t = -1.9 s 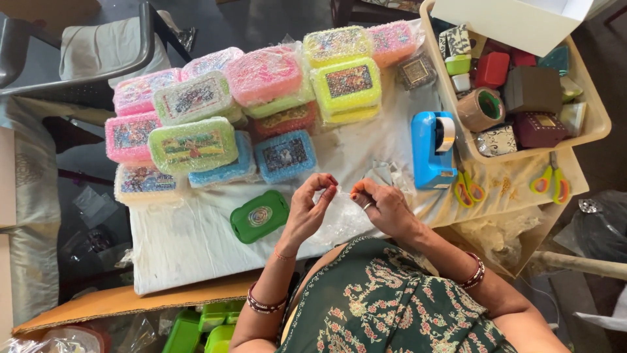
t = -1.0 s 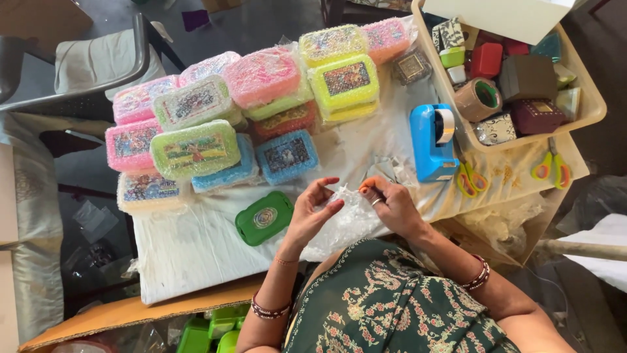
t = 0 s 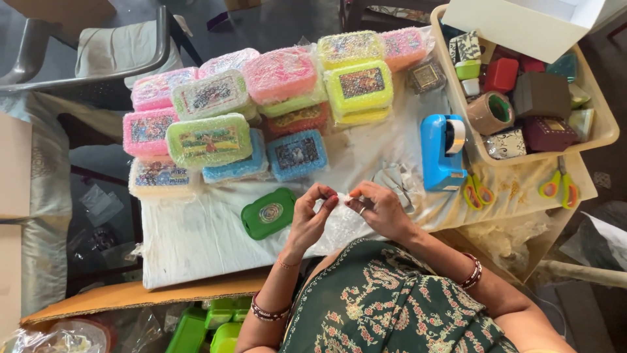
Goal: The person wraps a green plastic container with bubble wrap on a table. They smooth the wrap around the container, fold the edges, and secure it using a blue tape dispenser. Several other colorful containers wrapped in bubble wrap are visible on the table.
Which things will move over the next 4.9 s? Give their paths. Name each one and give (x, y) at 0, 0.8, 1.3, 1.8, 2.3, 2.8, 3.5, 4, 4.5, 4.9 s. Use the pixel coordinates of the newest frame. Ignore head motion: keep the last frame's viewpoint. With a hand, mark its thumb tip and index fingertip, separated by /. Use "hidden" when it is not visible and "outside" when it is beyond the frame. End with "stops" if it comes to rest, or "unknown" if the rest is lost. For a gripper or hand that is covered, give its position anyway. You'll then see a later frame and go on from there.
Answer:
clear bubble wrap sheet: (341, 226) (342, 228) (339, 228) (336, 232) (326, 232) (337, 231) (307, 230) (336, 225) (332, 212) (332, 221)
left hand: (337, 199)/(334, 199) (343, 198)/(336, 201) (334, 191)/(331, 194) (339, 201)/(335, 193) (343, 202)/(339, 196) (344, 200)/(334, 201) (340, 194)/(334, 190) (345, 208)/(338, 176) (320, 191)/(314, 185) (344, 207)/(340, 192)
right hand: (348, 202)/(351, 199) (349, 202)/(352, 196) (344, 203)/(352, 203) (354, 199)/(351, 191) (354, 199)/(354, 194) (354, 196)/(354, 190) (350, 199)/(350, 193) (367, 187)/(360, 184) (370, 185)/(372, 164) (359, 196)/(358, 187)

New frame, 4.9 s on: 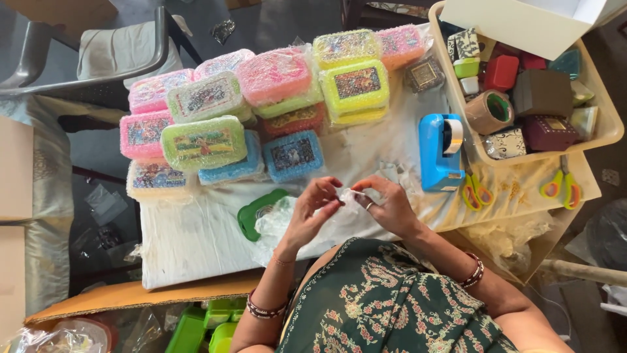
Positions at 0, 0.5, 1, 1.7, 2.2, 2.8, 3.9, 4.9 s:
clear bubble wrap sheet: (328, 224) (343, 214) (355, 206) (367, 214) (351, 210) (350, 209) (347, 211) (323, 189)
left hand: (340, 210)/(336, 195) (346, 206)/(340, 204) (348, 219)/(336, 209) (361, 208)/(358, 206) (333, 192)/(332, 194) (332, 200)/(338, 188) (328, 203)/(323, 193) (355, 208)/(353, 181)
right hand: (355, 198)/(355, 189) (380, 174)/(374, 176) (362, 199)/(358, 185) (356, 203)/(356, 183) (375, 190)/(366, 180) (379, 195)/(370, 186) (376, 175)/(378, 170) (361, 186)/(359, 180)

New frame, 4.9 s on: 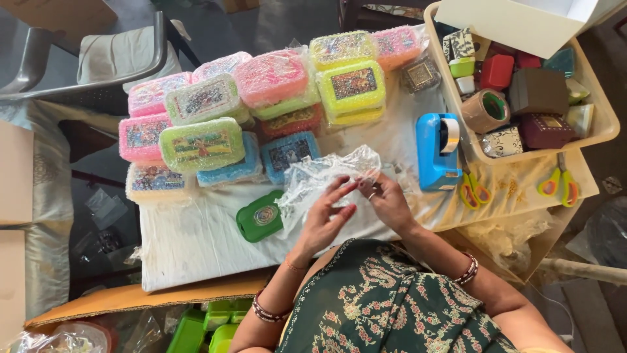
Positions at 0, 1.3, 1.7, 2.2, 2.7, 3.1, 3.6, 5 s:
clear bubble wrap sheet: (321, 188) (336, 212) (333, 212) (336, 214) (334, 212) (336, 213) (340, 211) (289, 187)
left hand: (353, 207)/(351, 180) (337, 191)/(340, 202) (339, 195)/(345, 197) (342, 200)/(350, 202) (344, 199)/(348, 213) (347, 199)/(350, 208) (351, 195)/(348, 206) (319, 189)/(327, 182)
right hand: (360, 185)/(358, 179) (361, 189)/(369, 186) (347, 206)/(349, 183) (351, 192)/(349, 182) (355, 191)/(352, 189) (354, 189)/(357, 185) (361, 182)/(361, 181) (355, 181)/(356, 163)

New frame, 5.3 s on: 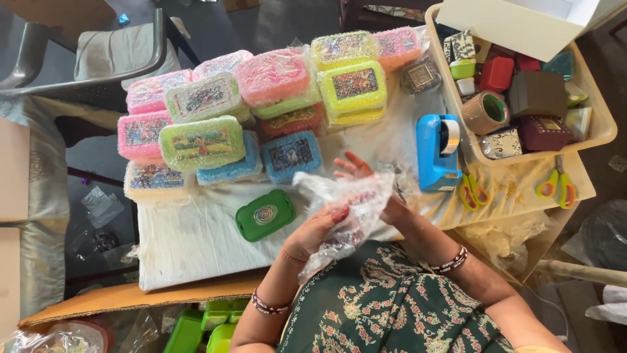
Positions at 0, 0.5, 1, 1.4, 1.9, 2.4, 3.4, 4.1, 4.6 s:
clear bubble wrap sheet: (341, 212) (315, 208) (346, 223) (318, 209) (337, 193) (326, 194) (327, 207) (284, 237) (294, 234)
left hand: (344, 210)/(359, 198) (297, 191)/(327, 193) (333, 223)/(360, 215) (297, 213)/(298, 166) (274, 195)/(271, 181) (248, 187)/(239, 166) (217, 171)/(212, 162) (340, 188)/(335, 179) (323, 177)/(324, 182)
right hand: (370, 177)/(349, 153) (355, 224)/(335, 213) (390, 175)/(334, 173) (368, 207)/(367, 204) (400, 164)/(397, 161) (402, 159)/(402, 163) (392, 157)/(388, 156) (354, 190)/(351, 190) (349, 193)/(348, 196)

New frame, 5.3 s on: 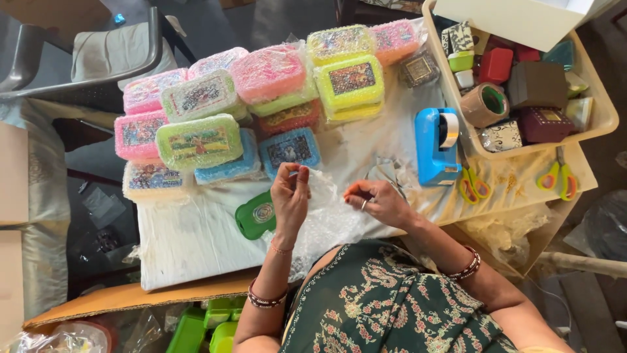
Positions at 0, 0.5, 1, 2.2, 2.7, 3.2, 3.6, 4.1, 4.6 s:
clear bubble wrap sheet: (321, 222) (335, 218) (357, 204) (377, 212) (365, 209) (268, 216) (319, 209) stops
small grey-white cloth rag: (388, 173) (388, 173) (388, 173) (388, 173) (388, 173) (388, 173) (387, 170) (472, 122) (465, 131)
left hand: (305, 169)/(305, 173) (304, 171)/(300, 176) (314, 167)/(309, 172) (359, 187)/(351, 186) (348, 197)/(338, 199) (306, 184)/(301, 176) (367, 216)/(364, 199) stops
right hand: (350, 197)/(348, 198) (369, 197)/(368, 193) (395, 174)/(391, 171) (394, 177)/(390, 176) (398, 159)/(398, 154) (375, 190)/(366, 171) (397, 174)/(379, 170) (478, 124)/(478, 113) (460, 150)/(463, 133)

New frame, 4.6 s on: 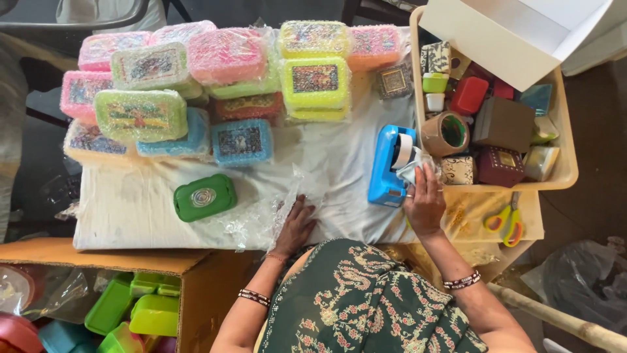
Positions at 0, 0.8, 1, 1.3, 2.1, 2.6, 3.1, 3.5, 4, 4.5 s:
clear bubble wrap sheet: (266, 211) (257, 204) (279, 195) (325, 202) (316, 203) (300, 202) (308, 186) (298, 187) (300, 190) (308, 199)
small grey-white cloth rag: (416, 167) (416, 181) stops
left hand: (314, 223)/(313, 208) (304, 202)/(303, 193) (308, 201)/(310, 193) (308, 208)/(322, 202) (293, 197)/(315, 185) (258, 196)/(278, 180) (251, 196)/(257, 191) (276, 209)/(275, 193) (257, 194)/(279, 181) (269, 214)/(275, 201)
right hand: (414, 183)/(419, 167) (398, 174)/(415, 161) (380, 179)/(384, 157) (357, 160)/(319, 162) (336, 172)/(307, 174) (330, 179)/(323, 172) (361, 145)/(359, 134) (341, 183)/(338, 158) (329, 188)/(321, 189) (348, 163)/(343, 158)

